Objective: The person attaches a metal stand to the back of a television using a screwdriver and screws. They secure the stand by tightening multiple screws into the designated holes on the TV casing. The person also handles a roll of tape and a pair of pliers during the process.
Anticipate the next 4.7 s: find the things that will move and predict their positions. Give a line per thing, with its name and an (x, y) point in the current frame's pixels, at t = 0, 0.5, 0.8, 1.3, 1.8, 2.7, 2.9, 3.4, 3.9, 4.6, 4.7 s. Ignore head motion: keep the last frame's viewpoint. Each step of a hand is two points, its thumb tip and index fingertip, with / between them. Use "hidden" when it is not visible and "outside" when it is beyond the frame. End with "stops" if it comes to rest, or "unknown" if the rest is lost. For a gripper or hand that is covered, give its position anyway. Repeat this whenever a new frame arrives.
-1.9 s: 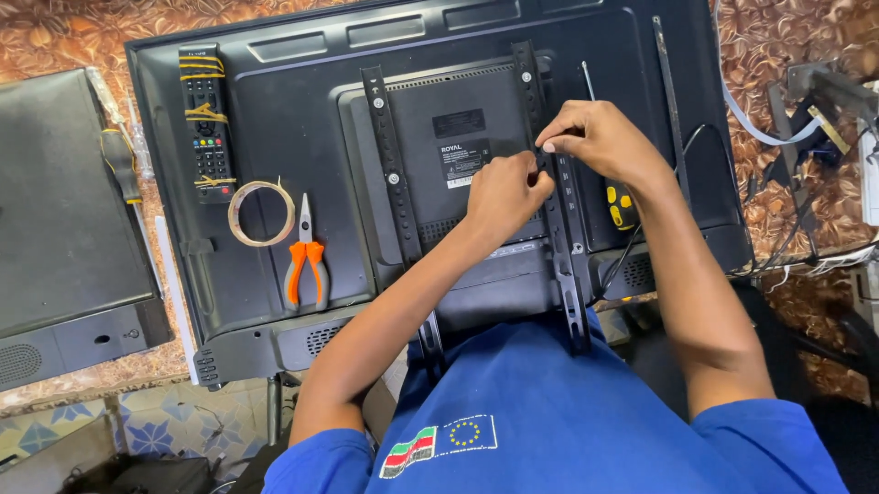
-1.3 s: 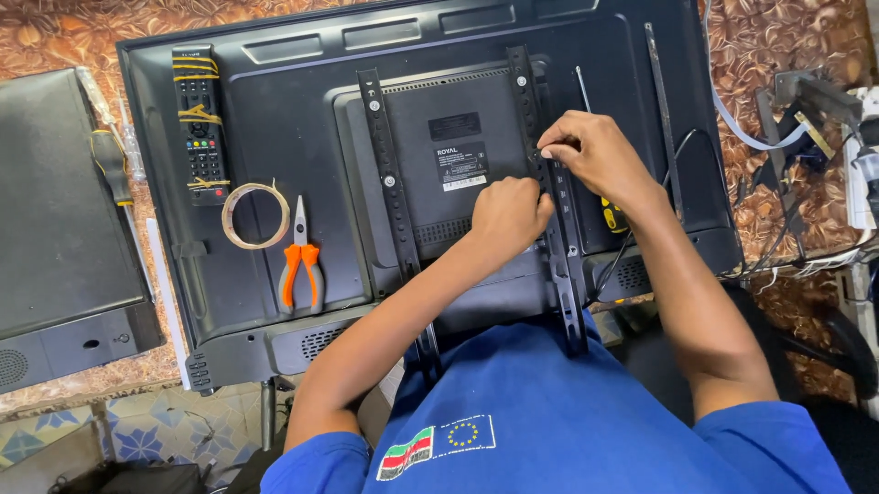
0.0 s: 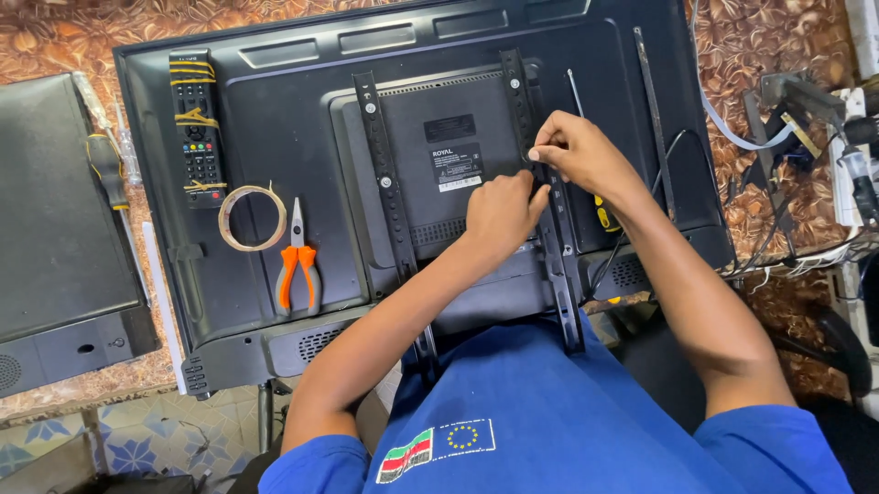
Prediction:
yellow and black screwdriver: (592, 158) (593, 157) (606, 141) (683, 152) (657, 140) (617, 145) (610, 147) (609, 135) (615, 142) (603, 130) (596, 125)
left hand: (544, 190)/(521, 201) (530, 166)/(530, 153) (527, 164)/(531, 150) (526, 162)/(535, 152) (525, 162)/(533, 152) (519, 171)/(521, 157) (518, 170)/(520, 158) (513, 172)/(517, 160) (511, 176)/(515, 169) (512, 175)/(516, 173) (515, 172)/(519, 164)
right hand: (536, 155)/(539, 148) (593, 189)/(613, 163) (624, 190)/(638, 162) (754, 152)/(787, 122) (716, 137)/(753, 112) (637, 149)/(646, 120) (628, 185)/(603, 127) (658, 139)/(627, 92) (633, 129)/(682, 135) (591, 140)/(638, 107) (643, 122)/(602, 91)

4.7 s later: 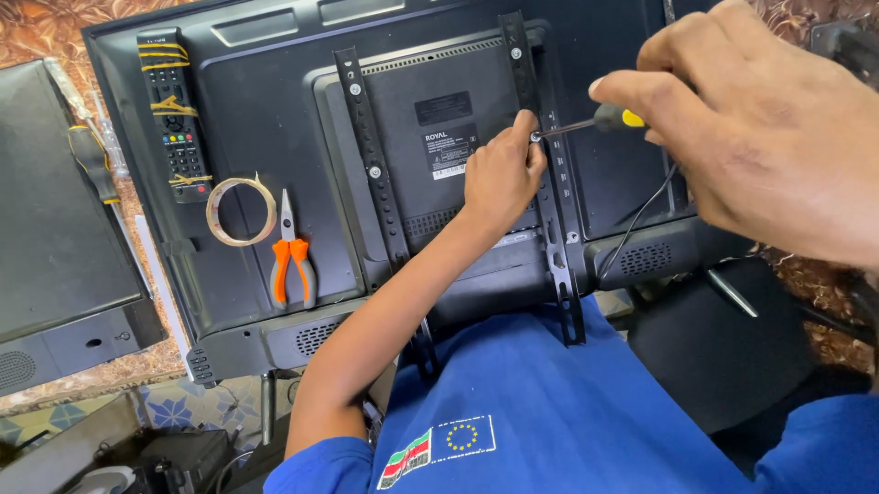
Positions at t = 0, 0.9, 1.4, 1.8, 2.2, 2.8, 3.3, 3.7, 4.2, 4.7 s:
yellow and black screwdriver: (611, 118) (617, 108) (615, 106) (621, 114) (620, 104) (625, 112) (707, 190) (690, 221) (644, 202) (454, 157)
left hand: (523, 153)/(527, 144) (530, 146)/(530, 146) (532, 145)/(531, 147) (534, 147)/(533, 142) (534, 147)/(533, 143) (538, 144)/(533, 145) (390, 170)/(353, 179) (394, 178)/(365, 182) (397, 168)/(374, 186) (399, 164)/(372, 186)
right hand: (670, 110)/(621, 73) (637, 96)/(668, 83) (600, 86)/(690, 79) (624, 122)/(686, 94) (625, 94)/(680, 62) (617, 114)/(668, 79) (783, 208)/(812, 170) (765, 252)/(791, 198) (699, 215)/(758, 182) (484, 156)/(495, 124)

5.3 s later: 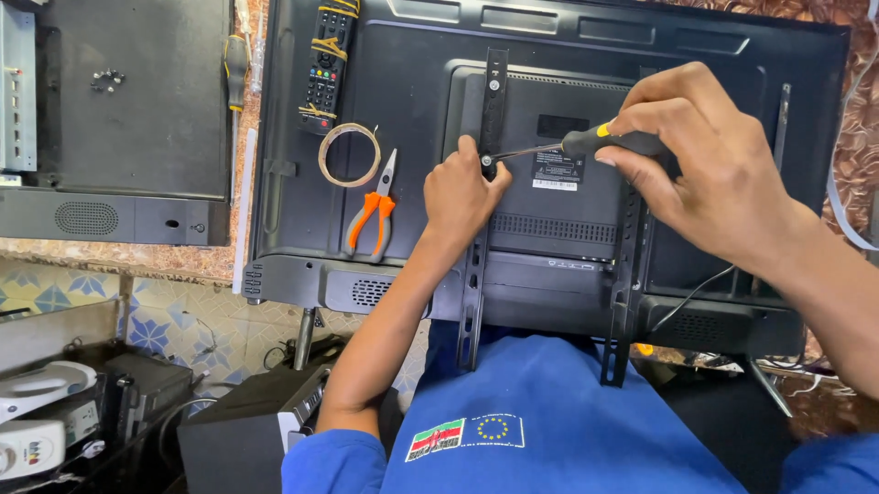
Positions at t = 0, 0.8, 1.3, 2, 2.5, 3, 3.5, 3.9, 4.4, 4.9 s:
yellow and black screwdriver: (577, 144) (552, 137) (531, 150) (575, 167) (598, 184) (607, 190) (603, 207) (685, 272) (558, 195) (647, 239)
silver screw with washer: (486, 161) (479, 158) (479, 162) (499, 169) (508, 174) (509, 172) (516, 180) (564, 215) (488, 175) (541, 190)
left hand: (497, 166)/(472, 171) (499, 163)/(468, 170) (509, 163)/(471, 173) (505, 212)/(473, 211) (505, 215)/(471, 211) (510, 221)/(471, 215) (490, 212)/(465, 214) (498, 223)/(462, 219) stops
right hand: (603, 152)/(617, 121) (581, 141)/(599, 108) (583, 172)/(550, 139) (634, 178)/(588, 138) (618, 218)/(618, 185) (635, 236)/(641, 179) (622, 229)/(628, 195) (721, 268)/(715, 317) (576, 207)/(579, 174) (669, 233)/(675, 267)

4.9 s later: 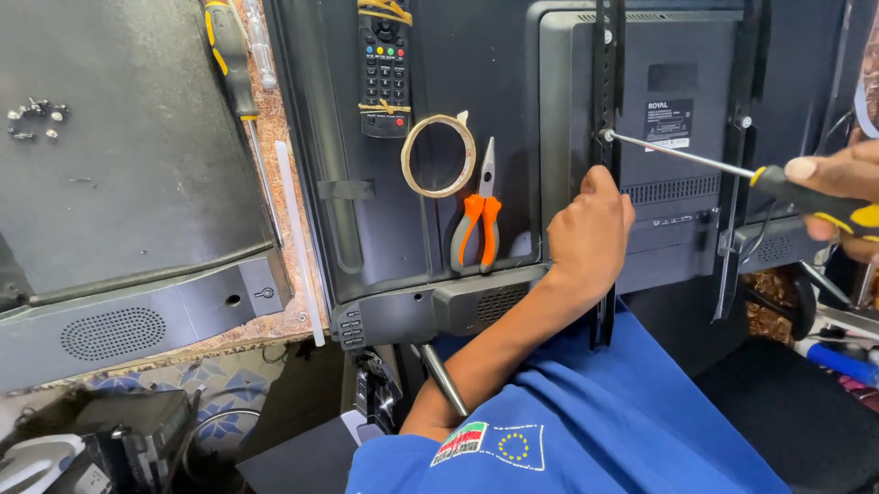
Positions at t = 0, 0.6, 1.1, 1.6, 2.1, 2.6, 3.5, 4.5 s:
yellow and black screwdriver: (758, 177) (753, 148) (738, 186) (720, 125) (758, 118) (752, 128) (764, 124) (757, 132)
left hand: (624, 195)/(591, 194) (625, 190)/(591, 191) (626, 190)/(597, 191) (634, 192)/(597, 193) (624, 178)/(598, 168) (612, 176)/(600, 174) stops
right hand: (789, 169)/(793, 201) (787, 172)/(797, 132) (747, 203)/(775, 221) (787, 164)/(775, 136) (842, 124)/(847, 88) (828, 159)/(840, 107) (844, 133)/(874, 84) (859, 158)/(858, 68)

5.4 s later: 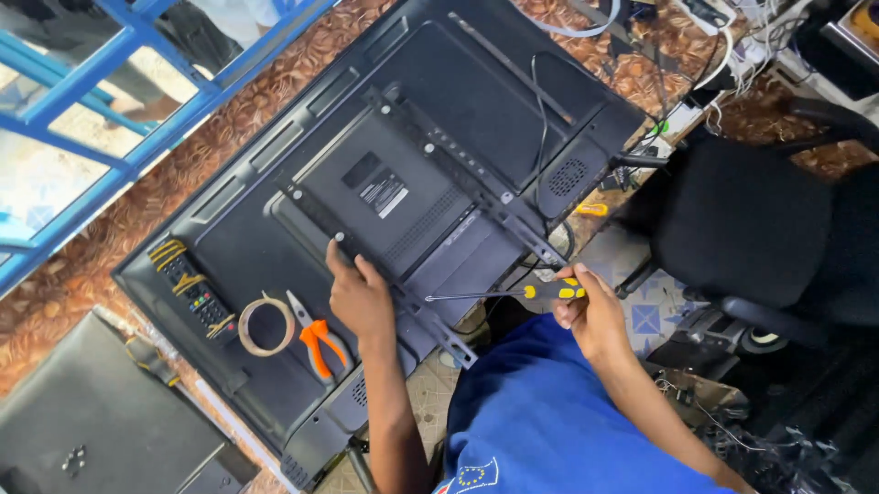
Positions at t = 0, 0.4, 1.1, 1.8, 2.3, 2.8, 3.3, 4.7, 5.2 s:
yellow and black screwdriver: (512, 292) (556, 213) (527, 151) (505, 105) (494, 104) stops
orange-handled pliers: (315, 333) (315, 333) (315, 333) (315, 333) (315, 333) (312, 327) (320, 324) (785, 120) (641, 77)
roll of tape: (266, 327) (266, 327) (266, 327) (266, 327) (266, 327) (266, 327) (280, 318) (763, 75) (699, 73)
black remote with rubber bands: (194, 288) (194, 288) (194, 288) (194, 288) (194, 288) (194, 288) (194, 288) (183, 275) (576, 242)
left hand: (355, 262)/(331, 243) (360, 255)/(342, 236) (364, 244)/(342, 227) (344, 255)/(333, 242) (359, 274)/(340, 257) (331, 301)/(317, 292) (318, 327)/(307, 323) (214, 283)/(195, 286) (631, 263)/(595, 226)
right hand: (580, 266)/(561, 275) (616, 155)/(598, 173) (594, 98)/(577, 109) (533, 122)/(522, 97) (514, 124)/(510, 98) (478, 180)/(468, 170) (490, 171)/(478, 168) (771, 73)/(755, 107) (627, 81)/(643, 38)

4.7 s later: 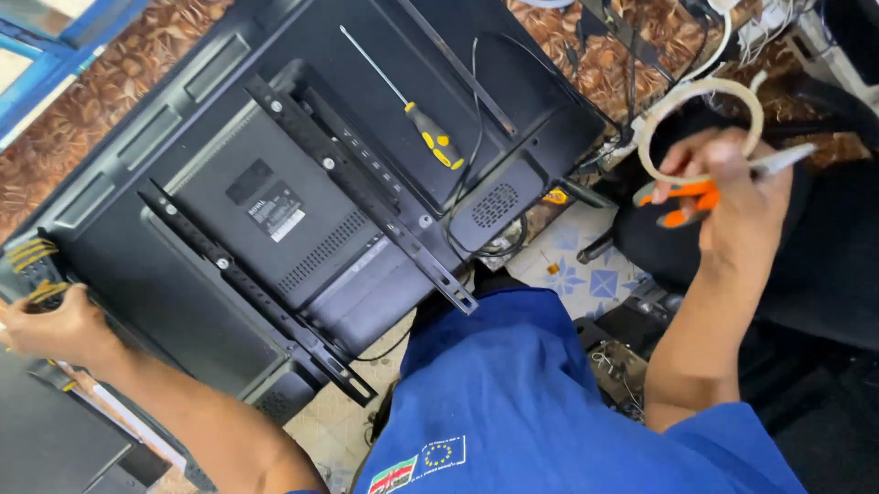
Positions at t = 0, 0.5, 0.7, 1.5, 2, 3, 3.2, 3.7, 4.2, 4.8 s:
orange-handled pliers: (717, 189) (598, 63) (579, 67) outside outside outside outside outside outside hidden
roll of tape: (700, 132) (643, 96) (618, 81) (567, 49) (567, 49) (567, 49) (571, 41) (609, 20) (580, 163) hidden
black remote with rubber bands: (38, 281) (458, 304) (567, 273) (532, 212) (522, 209) (522, 209) (522, 209) (522, 209) (522, 209) hidden
black power cord with plug: (467, 172) (467, 172) (467, 172) (467, 172) (467, 172) (467, 172) (467, 172) (467, 172) (558, 249) outside
left hand: (78, 291)/(51, 296) (498, 357)/(461, 312) (579, 297)/(558, 274) (530, 244)/(531, 214) (468, 335)/(461, 326) (476, 311)/(467, 300) (484, 293)/(473, 281) (522, 293)/(509, 278) (343, 432)/(340, 422) outside
right hand: (702, 143)/(681, 176) (573, 74)/(598, 21) (553, 75)/(580, 39) unknown

